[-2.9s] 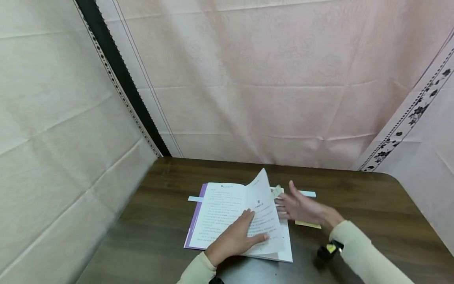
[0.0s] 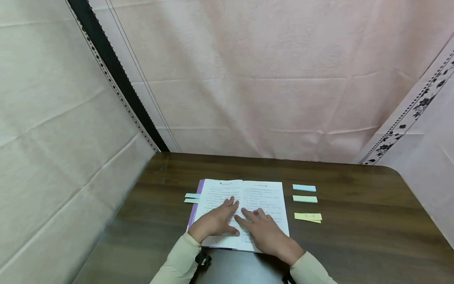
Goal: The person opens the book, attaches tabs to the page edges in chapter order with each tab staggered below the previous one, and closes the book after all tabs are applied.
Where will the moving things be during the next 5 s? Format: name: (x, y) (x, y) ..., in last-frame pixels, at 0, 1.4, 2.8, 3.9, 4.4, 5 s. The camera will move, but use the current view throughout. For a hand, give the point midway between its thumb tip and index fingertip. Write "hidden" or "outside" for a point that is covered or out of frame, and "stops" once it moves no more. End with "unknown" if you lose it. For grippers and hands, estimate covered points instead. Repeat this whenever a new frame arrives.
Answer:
left hand: (238, 218) (244, 222) (254, 208) (202, 204) (200, 213) (221, 216)
right hand: (240, 225) (265, 193) (267, 194) (229, 231) stops

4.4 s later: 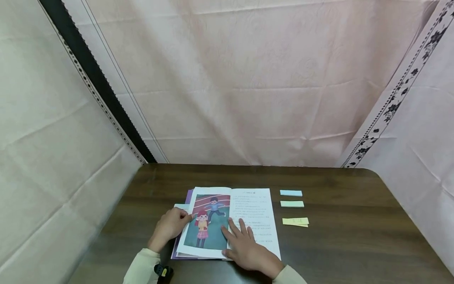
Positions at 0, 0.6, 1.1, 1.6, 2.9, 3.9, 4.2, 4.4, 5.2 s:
left hand: (189, 222) (211, 224) (222, 225) (224, 225) (224, 226) (224, 225) (236, 225) (238, 214) (246, 204)
right hand: (219, 240) (222, 239) (224, 238) (242, 211) (255, 198) (254, 194) (259, 185) (254, 209) (252, 210)

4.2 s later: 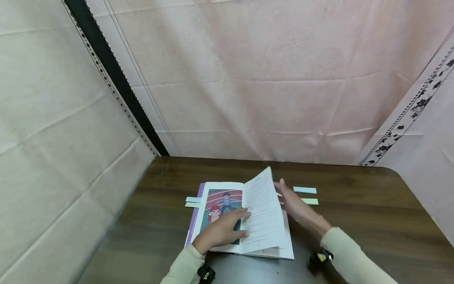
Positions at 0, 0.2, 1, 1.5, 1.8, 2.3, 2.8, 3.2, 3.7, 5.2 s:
left hand: (248, 221) (250, 210) (258, 201) (210, 202) (200, 212) (200, 216) (209, 211) (230, 220) stops
right hand: (272, 182) (267, 206) (265, 207) (240, 227) (235, 232) (235, 233) (234, 234) (235, 233) (236, 231) (263, 192)

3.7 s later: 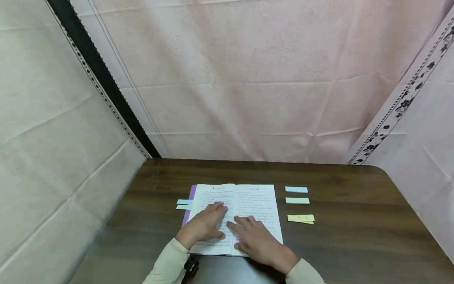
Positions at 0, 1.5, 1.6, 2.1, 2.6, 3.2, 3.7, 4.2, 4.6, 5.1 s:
left hand: (225, 223) (225, 223) (225, 223) (225, 223) (225, 223) (225, 223) (226, 223) (229, 221) (217, 197) (192, 216)
right hand: (229, 232) (256, 192) (255, 193) (254, 189) (254, 189) (255, 190) (258, 187) unknown

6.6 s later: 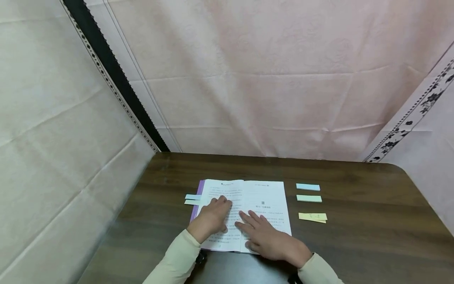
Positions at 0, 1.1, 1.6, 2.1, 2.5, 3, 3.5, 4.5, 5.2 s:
right hand: (240, 232) (266, 194) (260, 199) (236, 229) (232, 235) unknown

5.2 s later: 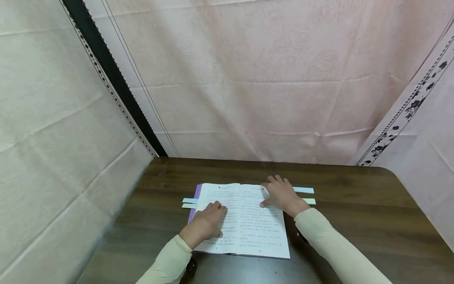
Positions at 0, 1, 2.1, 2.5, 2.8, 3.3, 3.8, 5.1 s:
left hand: (223, 224) (225, 218) (203, 211) (220, 221) stops
right hand: (260, 195) (258, 208) (228, 235) (230, 235) (229, 236) (235, 227) (261, 197) (260, 206)

